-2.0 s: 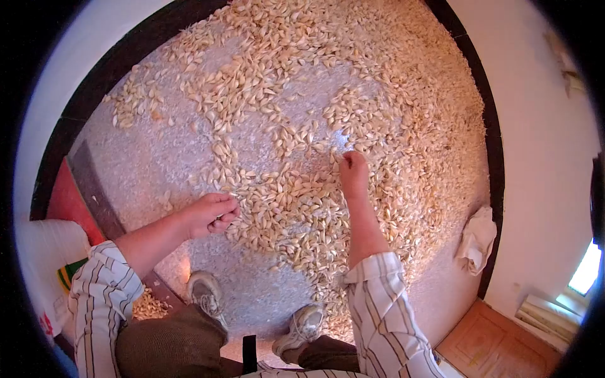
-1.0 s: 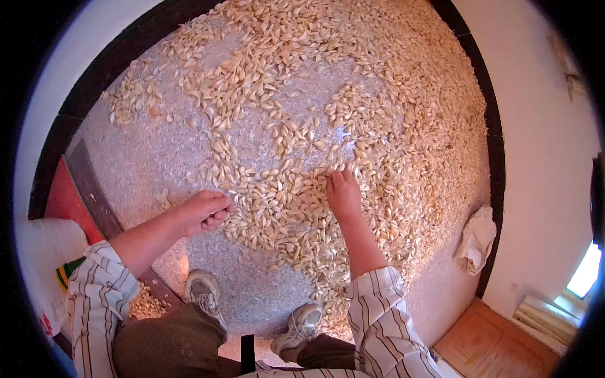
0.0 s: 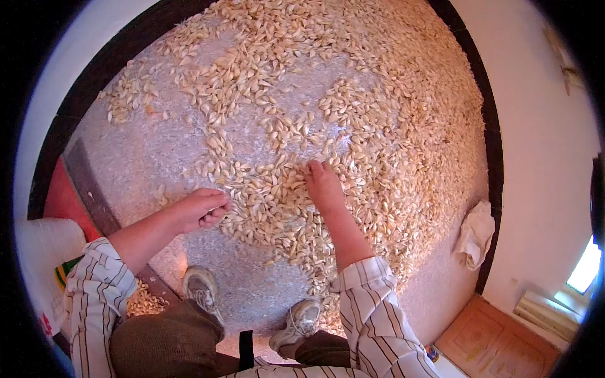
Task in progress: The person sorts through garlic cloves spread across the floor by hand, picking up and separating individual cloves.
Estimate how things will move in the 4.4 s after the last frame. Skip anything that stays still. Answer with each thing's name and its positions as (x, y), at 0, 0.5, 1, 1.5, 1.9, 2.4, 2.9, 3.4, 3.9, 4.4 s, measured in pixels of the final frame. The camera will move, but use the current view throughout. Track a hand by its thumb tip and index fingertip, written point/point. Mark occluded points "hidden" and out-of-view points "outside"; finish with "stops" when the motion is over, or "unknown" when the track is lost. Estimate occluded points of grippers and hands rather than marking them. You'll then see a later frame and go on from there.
right hand: (311, 174)/(314, 166) (315, 178)/(318, 173) (326, 153)/(328, 147) (314, 158)/(320, 152) (284, 201)/(282, 190) (295, 185)/(297, 179) (300, 188)/(306, 185) (301, 170)/(304, 166) (228, 220)/(230, 214) (277, 221)/(276, 216)

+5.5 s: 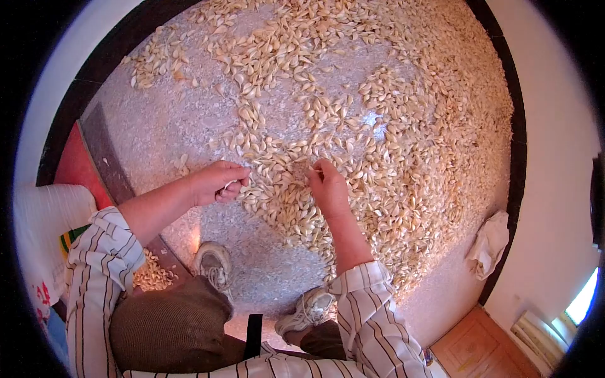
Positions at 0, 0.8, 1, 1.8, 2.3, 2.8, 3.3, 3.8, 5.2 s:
pale garlic clove: hidden hidden hidden hidden (282, 174) (278, 179) (261, 186) (195, 228) hidden
right hand: (313, 173)/(316, 168) (286, 192)/(287, 182) (302, 189)/(304, 184) (277, 177)/(279, 171) (283, 178)/(282, 173) (280, 179)/(278, 174) (267, 187)/(268, 187) (230, 214)/(228, 209) (300, 195)/(297, 185)

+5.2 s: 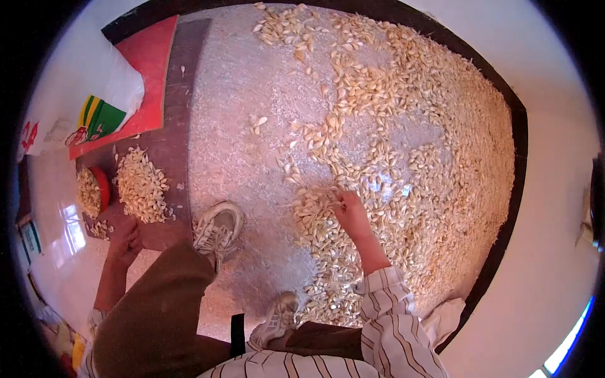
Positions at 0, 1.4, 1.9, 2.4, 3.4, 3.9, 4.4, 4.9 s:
small bunch of garlic cloves and skins: hidden hidden (174, 216) (175, 219) (179, 213) (181, 214) (182, 212) (205, 211)
left hand: (130, 218)/(134, 223) (180, 200)/(182, 210) (190, 194)/(192, 206) (192, 196)/(193, 207) (197, 194)/(198, 204) (199, 195)/(200, 205) (201, 194)/(202, 205) (223, 195)/(224, 206)
right hand: (337, 205)/(339, 196) (316, 163)/(316, 155) (328, 175)/(326, 174) (317, 166)/(321, 164) (325, 179)/(329, 175) (305, 168)/(307, 167) (320, 181)/(321, 177) (318, 183)/(321, 183)

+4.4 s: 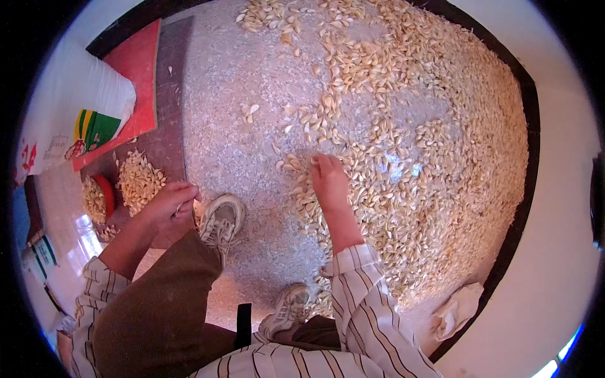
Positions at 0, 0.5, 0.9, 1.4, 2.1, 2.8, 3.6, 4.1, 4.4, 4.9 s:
small bunch of garlic cloves and skins: (178, 209) (199, 205) (229, 206) (239, 194) (262, 189) (273, 184) stops
pale garlic clove: hidden hidden hidden hidden hidden (353, 160) (355, 180) (360, 186) (372, 169) hidden
left hand: (195, 189)/(197, 200) (216, 188)/(218, 199) (239, 182)/(245, 194) (253, 183)/(249, 195) (276, 172)/(277, 184) (287, 176)/(279, 187) (286, 173)/(278, 183) stops
right hand: (319, 165)/(320, 160) (317, 167)/(320, 167) (245, 205)/(250, 201) (328, 181)/(328, 175) (292, 192)/(299, 184) (356, 169)/(357, 160) (359, 178)/(356, 178) (360, 186)/(358, 182) (366, 184)/(368, 179) (345, 206)/(349, 206)

